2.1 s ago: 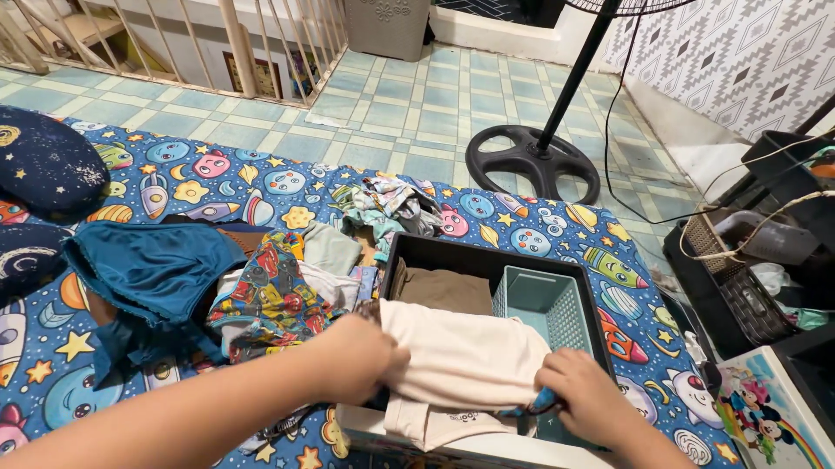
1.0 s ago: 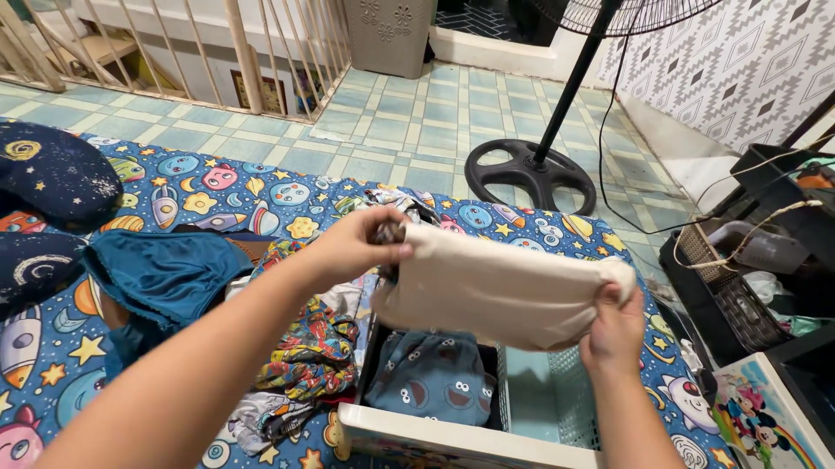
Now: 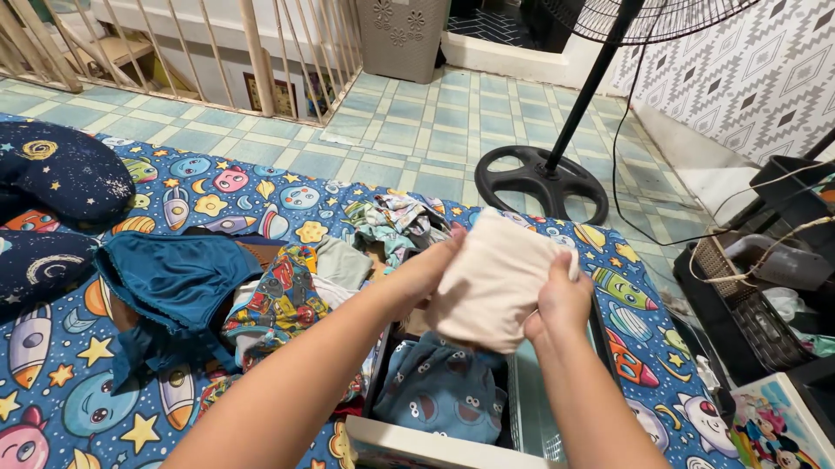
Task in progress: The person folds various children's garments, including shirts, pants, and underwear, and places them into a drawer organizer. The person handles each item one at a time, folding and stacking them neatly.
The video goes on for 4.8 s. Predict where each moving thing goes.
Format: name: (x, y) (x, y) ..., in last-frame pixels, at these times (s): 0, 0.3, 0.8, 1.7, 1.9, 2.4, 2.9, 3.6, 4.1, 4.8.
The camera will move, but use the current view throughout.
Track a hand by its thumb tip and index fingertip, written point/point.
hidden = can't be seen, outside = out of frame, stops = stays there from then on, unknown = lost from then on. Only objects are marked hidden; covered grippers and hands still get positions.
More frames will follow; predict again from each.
cream garment: (496, 280) (479, 283) (450, 275) (452, 295) stops
blue Cookie Monster print garment: (441, 391) (441, 391) (441, 391) (433, 383) (431, 385) (445, 384) (451, 370) (450, 379) (453, 371) (439, 354)
car print pants: (282, 362) (282, 362) (282, 362) (282, 362) (282, 362) (282, 362) (282, 362) (282, 362) (282, 362) (320, 381)
left hand: (468, 250)/(463, 253) (450, 267)/(444, 232) (445, 339)/(463, 282) (446, 336)/(431, 327) (434, 353)/(437, 333) (434, 431)/(441, 342) (445, 412)/(441, 374) (443, 402)/(436, 347) (454, 375)/(446, 337) (359, 358)/(366, 307)
right hand: (564, 254)/(548, 253) (506, 302)/(497, 298) (465, 300)/(465, 268) (449, 368)/(458, 326) (442, 424)/(447, 346) (486, 394)/(456, 349) (471, 427)/(459, 385) (470, 442)/(456, 359) (486, 404)/(456, 342) (486, 383)/(456, 329)

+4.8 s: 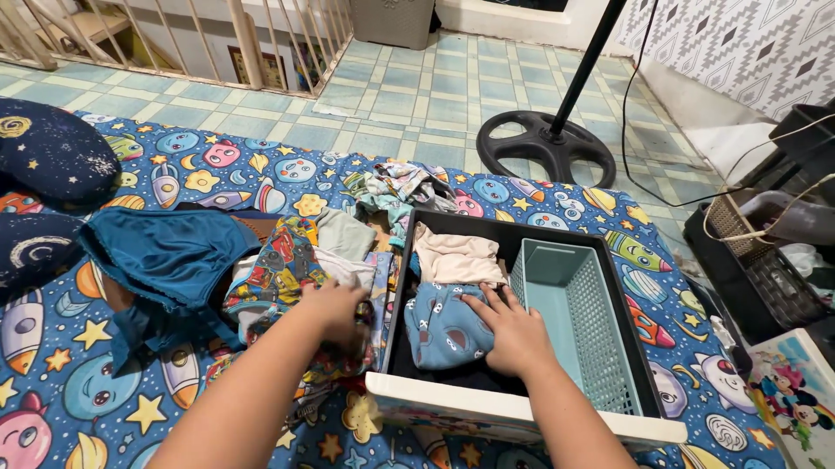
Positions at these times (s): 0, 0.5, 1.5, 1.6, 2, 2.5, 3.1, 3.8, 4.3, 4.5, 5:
blue Cookie Monster print garment: (447, 326) (444, 328) (463, 394) (463, 394) hidden hidden hidden hidden hidden hidden hidden
car print tank top with blue trim: (280, 271) (285, 275) (492, 254) (485, 274) (491, 368) (464, 362) (490, 385) (549, 326) (522, 369) (470, 384) (480, 383)
car print pants: (326, 358) (338, 334) hidden hidden hidden hidden hidden outside stops
left hand: (365, 332)/(370, 281) (361, 309)/(352, 290) (492, 115)/(459, 97) (477, 122)/(441, 96) (448, 259)/(406, 224) (474, 270)/(466, 223) (492, 312)/(486, 274) (515, 217)/(531, 157) (477, 215)/(475, 148) (451, 296)/(420, 238) (412, 394)/(392, 374)
right hand: (498, 352)/(465, 299) (496, 355)/(462, 301) (549, 265)/(555, 221) (582, 254)/(563, 232) (526, 288)/(510, 279) (506, 367)/(515, 336) (557, 304)/(549, 290) (687, 262)/(728, 190) (610, 276)/(658, 224) (526, 325)/(570, 283) (550, 385)/(564, 377)

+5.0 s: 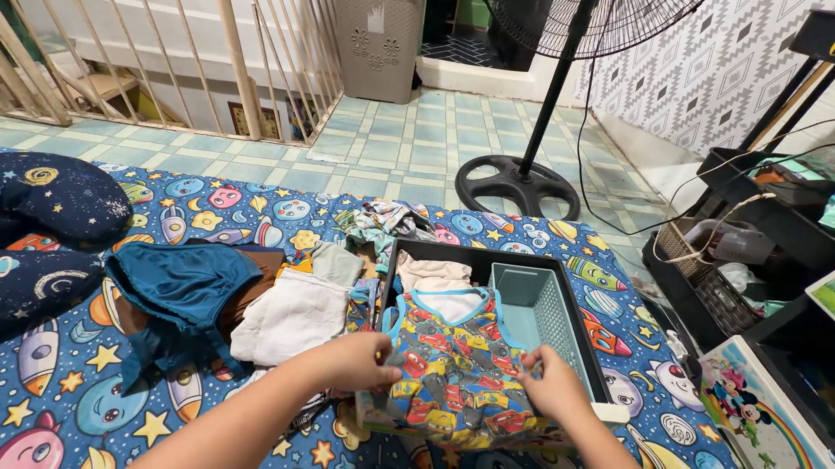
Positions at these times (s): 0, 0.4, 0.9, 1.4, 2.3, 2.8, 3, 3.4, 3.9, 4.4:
car print tank top with blue trim: (457, 367) (464, 363) (461, 351) (450, 345) (434, 353) (434, 358) (424, 376) (417, 419) stops
car print pants: (359, 375) (359, 375) (359, 375) (359, 375) (326, 382) (280, 319) (276, 276) (425, 252) (447, 332) (451, 351)
left hand: (399, 374)/(382, 363) (417, 314)/(396, 292) (398, 331)/(398, 311) (382, 322)/(389, 293) (311, 362)/(347, 342) (263, 274)/(274, 253) (242, 215)/(234, 203) (399, 178)/(410, 156) (414, 290)/(374, 246) (430, 360)/(460, 341)
right hand: (519, 372)/(531, 367) (514, 357)/(518, 332) (531, 362)/(533, 352) (514, 366)/(514, 361) (473, 440)/(454, 365) (500, 424)/(457, 399) (506, 430)/(455, 405) (439, 339)/(477, 287) (489, 344)/(481, 338) (496, 349)/(489, 337)

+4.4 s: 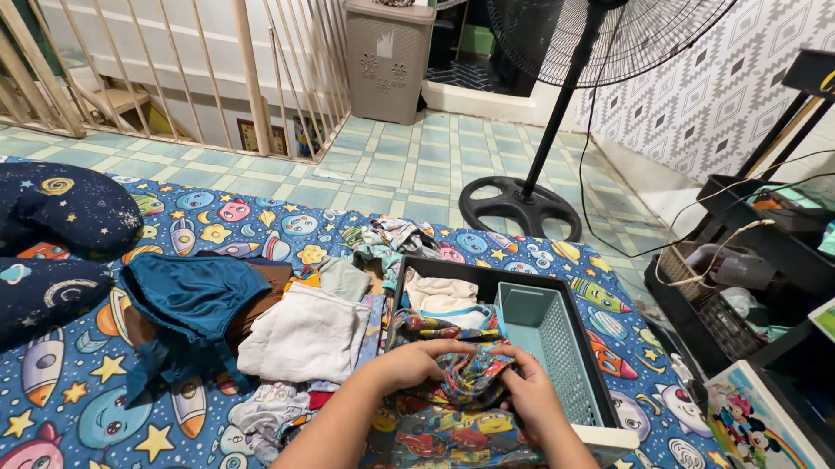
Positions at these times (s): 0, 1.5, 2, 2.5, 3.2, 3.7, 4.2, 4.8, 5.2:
car print pants: (463, 365) (463, 312) (491, 290) (489, 297) (474, 265) (449, 252) (450, 270) (461, 323) (466, 311)
left hand: (435, 377)/(465, 359) (437, 258)/(421, 247) (494, 151)/(470, 153) (536, 198)/(528, 171) (550, 107)/(567, 86) (495, 58)/(502, 33) (426, 107)/(431, 83) (342, 238)/(361, 231) (349, 229)/(353, 212)
right hand: (500, 368)/(493, 356) (524, 277)/(519, 278) (547, 202)/(542, 183) (562, 182)/(534, 183) (515, 260)/(502, 243) (468, 385)/(457, 371) (535, 394)/(536, 403) (570, 401)/(577, 392) (598, 332)/(591, 336)

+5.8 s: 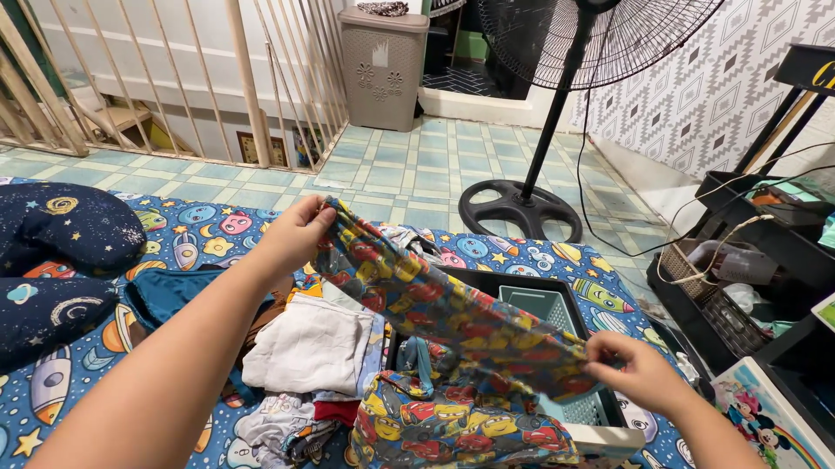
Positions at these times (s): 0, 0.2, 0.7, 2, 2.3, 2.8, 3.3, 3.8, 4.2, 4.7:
car print pants: (450, 310) (457, 313) (457, 366) (476, 302) (488, 289) (482, 284) (480, 283) (522, 333) (490, 361) (443, 414)
left hand: (332, 212)/(338, 217) (331, 215)/(337, 219) (337, 301)/(332, 297) (445, 204)/(462, 281) (435, 182)/(448, 262) (438, 202)/(453, 208) (460, 212)/(465, 199) (513, 296)/(495, 247) (507, 283)/(488, 281) (398, 367)/(380, 373)
right hand: (588, 371)/(592, 365) (604, 355)/(607, 351) (579, 361)/(582, 357) (540, 198)/(504, 208) (545, 206)/(519, 208) (545, 234)/(548, 237) (542, 241)/(543, 233) (518, 254)/(520, 244) (529, 407)/(505, 367) (471, 425)/(472, 383)

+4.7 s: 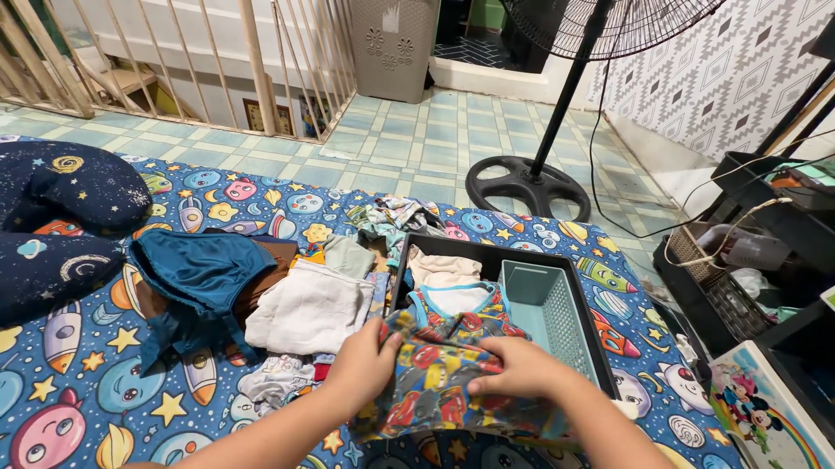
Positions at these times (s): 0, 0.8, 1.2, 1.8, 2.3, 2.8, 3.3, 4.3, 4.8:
car print tank top with blue trim: (459, 326) (459, 326) (455, 349) (457, 345) (469, 342) (471, 340) (466, 343) stops
car print pants: (444, 380) (438, 394) (442, 385) (431, 369) hidden hidden hidden hidden hidden
left hand: (401, 333)/(382, 339) (404, 384)/(357, 363) (403, 356)/(405, 347) (393, 319)/(400, 326) (410, 340)/(410, 314) (384, 385)/(407, 354) (388, 368)/(409, 348) (370, 373)/(377, 358) (372, 350)/(380, 346)
right hand: (471, 392)/(474, 353) (519, 429)/(496, 403) (529, 395)/(512, 364) (517, 416)/(504, 382) (529, 424)/(525, 404) (546, 404)/(544, 392) (512, 416)/(509, 365) (532, 355)/(528, 357) (527, 358)/(526, 360)

